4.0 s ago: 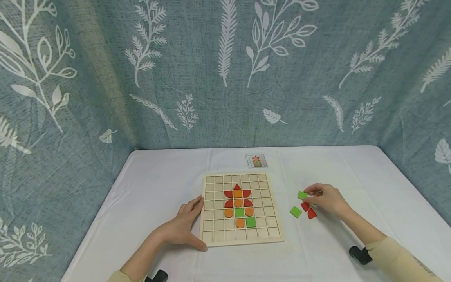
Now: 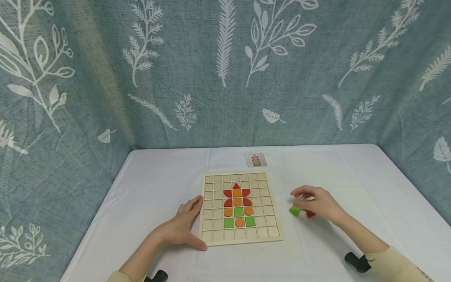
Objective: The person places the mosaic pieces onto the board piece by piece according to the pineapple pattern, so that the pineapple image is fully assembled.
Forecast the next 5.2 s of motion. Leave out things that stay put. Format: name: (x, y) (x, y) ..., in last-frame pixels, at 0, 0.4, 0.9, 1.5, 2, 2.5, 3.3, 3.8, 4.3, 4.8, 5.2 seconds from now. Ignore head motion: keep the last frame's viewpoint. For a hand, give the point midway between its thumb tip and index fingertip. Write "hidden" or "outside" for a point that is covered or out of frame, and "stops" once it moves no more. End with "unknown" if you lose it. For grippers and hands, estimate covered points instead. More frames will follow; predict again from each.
red quarter-circle mosaic tile: (303, 206) (303, 206) (302, 203) (301, 201) (300, 200) (283, 201) (255, 227) (251, 231) stops
right hand: (281, 197) (289, 202) (288, 202) (289, 201) (289, 200) (272, 201) (245, 228) (243, 229) (246, 222) (268, 209) (279, 204)

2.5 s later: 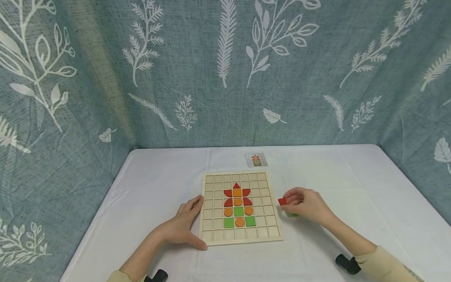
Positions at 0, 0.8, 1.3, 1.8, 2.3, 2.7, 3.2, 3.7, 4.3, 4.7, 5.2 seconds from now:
red quarter-circle mosaic tile: (283, 201) (255, 227) (250, 232) stops
green square mosaic tile: (295, 215) (295, 215) (295, 215) (295, 215) (295, 215) (295, 215) (295, 210) (296, 212) (296, 212) (295, 212) (283, 208)
right hand: (272, 202) (245, 228) (243, 229) (246, 222) (268, 209) (279, 204) (284, 204) (283, 208) (286, 210) (285, 210) (275, 208)

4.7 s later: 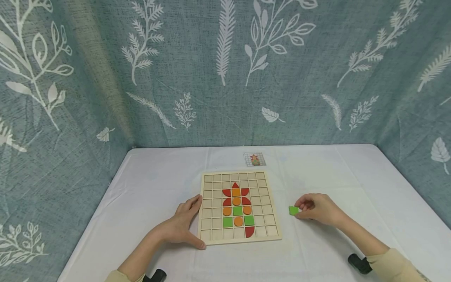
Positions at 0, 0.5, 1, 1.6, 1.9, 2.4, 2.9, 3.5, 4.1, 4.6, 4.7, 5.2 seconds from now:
green square mosaic tile: (294, 211) (281, 207) (260, 214) (241, 230) stops
red quarter-circle mosaic tile: (309, 213) (309, 213) (309, 213) (309, 213) (309, 213) (309, 213) (309, 213) (309, 213) (308, 214) (299, 207) (298, 207) (293, 207)
right hand: (284, 209) (274, 207) (253, 213) (235, 228) (234, 229) (231, 230) (243, 219) (282, 210) (296, 211) (286, 205) stops

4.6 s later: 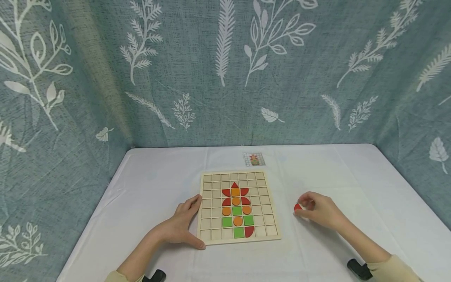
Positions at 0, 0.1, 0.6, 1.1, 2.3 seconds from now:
red quarter-circle mosaic tile: (298, 208) (298, 208) (292, 208) (286, 207) (232, 228)
right hand: (286, 205) (287, 207) (284, 207) (279, 206) (226, 227)

